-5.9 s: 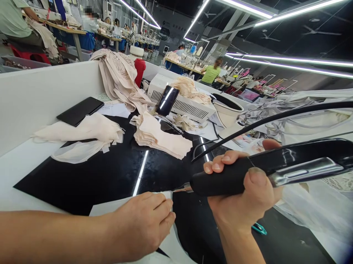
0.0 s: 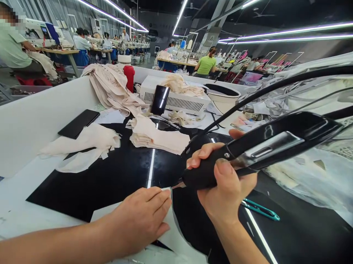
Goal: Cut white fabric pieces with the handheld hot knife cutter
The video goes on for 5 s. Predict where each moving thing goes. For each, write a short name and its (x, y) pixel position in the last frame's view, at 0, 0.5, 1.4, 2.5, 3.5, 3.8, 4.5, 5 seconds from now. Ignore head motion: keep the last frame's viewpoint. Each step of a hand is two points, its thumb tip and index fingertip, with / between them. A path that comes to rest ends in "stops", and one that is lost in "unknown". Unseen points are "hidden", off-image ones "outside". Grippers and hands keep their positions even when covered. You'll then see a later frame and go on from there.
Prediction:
black handheld hot knife cutter: (256, 150) (255, 151) (247, 151) outside outside outside outside outside
white curved fabric piece: (154, 231) (155, 232) (155, 230) (131, 204) (129, 198) stops
left hand: (173, 225)/(171, 199) (173, 226)/(172, 199) (175, 225)/(171, 198) (165, 206)/(168, 196) (183, 240)/(181, 221) (182, 239)/(180, 221) (179, 237)/(182, 221) (171, 232)/(174, 227)
right hand: (216, 155)/(226, 139) (210, 152)/(224, 140) (201, 154)/(217, 138) (264, 199)/(281, 176) (265, 206)/(286, 178) (261, 204)/(283, 176) (263, 213)/(283, 184) (273, 222)/(298, 192)

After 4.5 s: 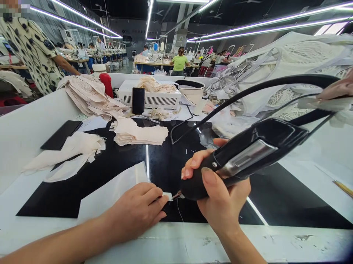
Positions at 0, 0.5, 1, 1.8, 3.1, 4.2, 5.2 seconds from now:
black handheld hot knife cutter: (244, 156) (251, 162) (233, 151) (230, 150) (228, 152) (225, 160) (236, 162)
left hand: (167, 211)/(168, 198) (159, 208)/(162, 205) (161, 209)/(163, 204) (161, 209)/(162, 205) (158, 206)/(162, 205) (160, 208)/(159, 207) (158, 210)/(159, 208)
right hand: (200, 163)/(214, 143) (205, 167)/(221, 146) (195, 156)/(209, 137) (191, 154)/(208, 137) (194, 155)/(209, 139) (187, 165)/(204, 145) (197, 165)/(212, 146)

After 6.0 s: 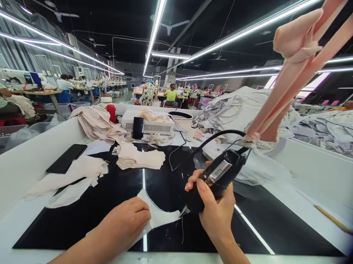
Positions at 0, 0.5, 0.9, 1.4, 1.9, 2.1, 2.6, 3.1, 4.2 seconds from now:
black handheld hot knife cutter: (216, 177) (212, 173) (214, 174) (206, 171) (198, 169) (198, 170) (194, 175) (196, 178) (204, 185)
white curved fabric piece: (142, 214) (140, 227) (133, 225) (130, 232) (129, 231) (129, 231) (128, 231) (128, 230) (141, 229)
left hand: (144, 216)/(150, 224) (144, 220)/(150, 226) (153, 206)/(164, 197) (154, 226)/(165, 209) (153, 231)/(161, 213) (153, 231)/(162, 213) (152, 231)/(166, 211) (151, 233)/(168, 205) (144, 217)/(152, 213)
right hand: (195, 174)/(203, 167) (192, 171)/(198, 172) (192, 174)/(199, 175) (186, 172)/(194, 170) (178, 171)/(185, 167) (177, 171)/(184, 168) (174, 177)/(180, 173) (173, 183)/(181, 178) (183, 185)/(187, 176)

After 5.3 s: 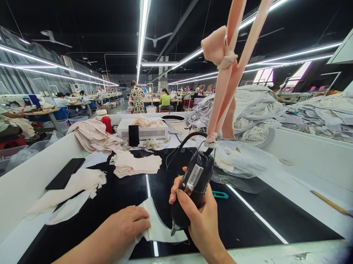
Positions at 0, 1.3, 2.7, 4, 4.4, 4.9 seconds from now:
black handheld hot knife cutter: (194, 183) (195, 182) (196, 182) (199, 178) (202, 181) (206, 184)
white curved fabric piece: (147, 232) (143, 231) (143, 230) (136, 230) (137, 232) (137, 234)
left hand: (134, 226)/(150, 229) (130, 217)/(149, 218) (133, 215)/(148, 218) (134, 201)/(145, 205) (140, 208)/(153, 210) (138, 211)/(151, 213)
right hand: (177, 186)/(181, 177) (177, 185)/(180, 178) (177, 185)/(180, 178) (177, 180)/(184, 170) (178, 187)/(187, 171) (183, 189)/(190, 174)

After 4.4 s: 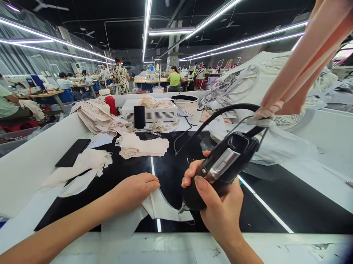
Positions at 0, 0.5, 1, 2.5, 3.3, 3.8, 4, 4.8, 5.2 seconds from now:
black handheld hot knife cutter: (222, 167) (229, 171) (207, 145) (190, 146) (198, 151) (194, 152) (202, 154) (223, 165) (218, 163)
white curved fabric piece: (143, 208) (144, 210) (147, 212) (146, 212) (147, 213) (145, 214) (146, 215) (141, 201) (140, 202)
left hand: (147, 187)/(160, 190) (145, 190)/(157, 192) (143, 192)/(158, 192) (144, 194)/(158, 197) (150, 202)/(160, 205) (151, 204)/(160, 207) (150, 204)/(160, 207) (157, 208)/(165, 211) (152, 209)/(164, 215)
right hand: (192, 172)/(202, 155) (198, 175)/(207, 159) (178, 150)/(192, 141) (167, 151)/(179, 142) (172, 155)/(184, 149) (168, 157)/(181, 151) (172, 160)/(185, 153) (190, 169)/(204, 155) (185, 167)/(199, 161)

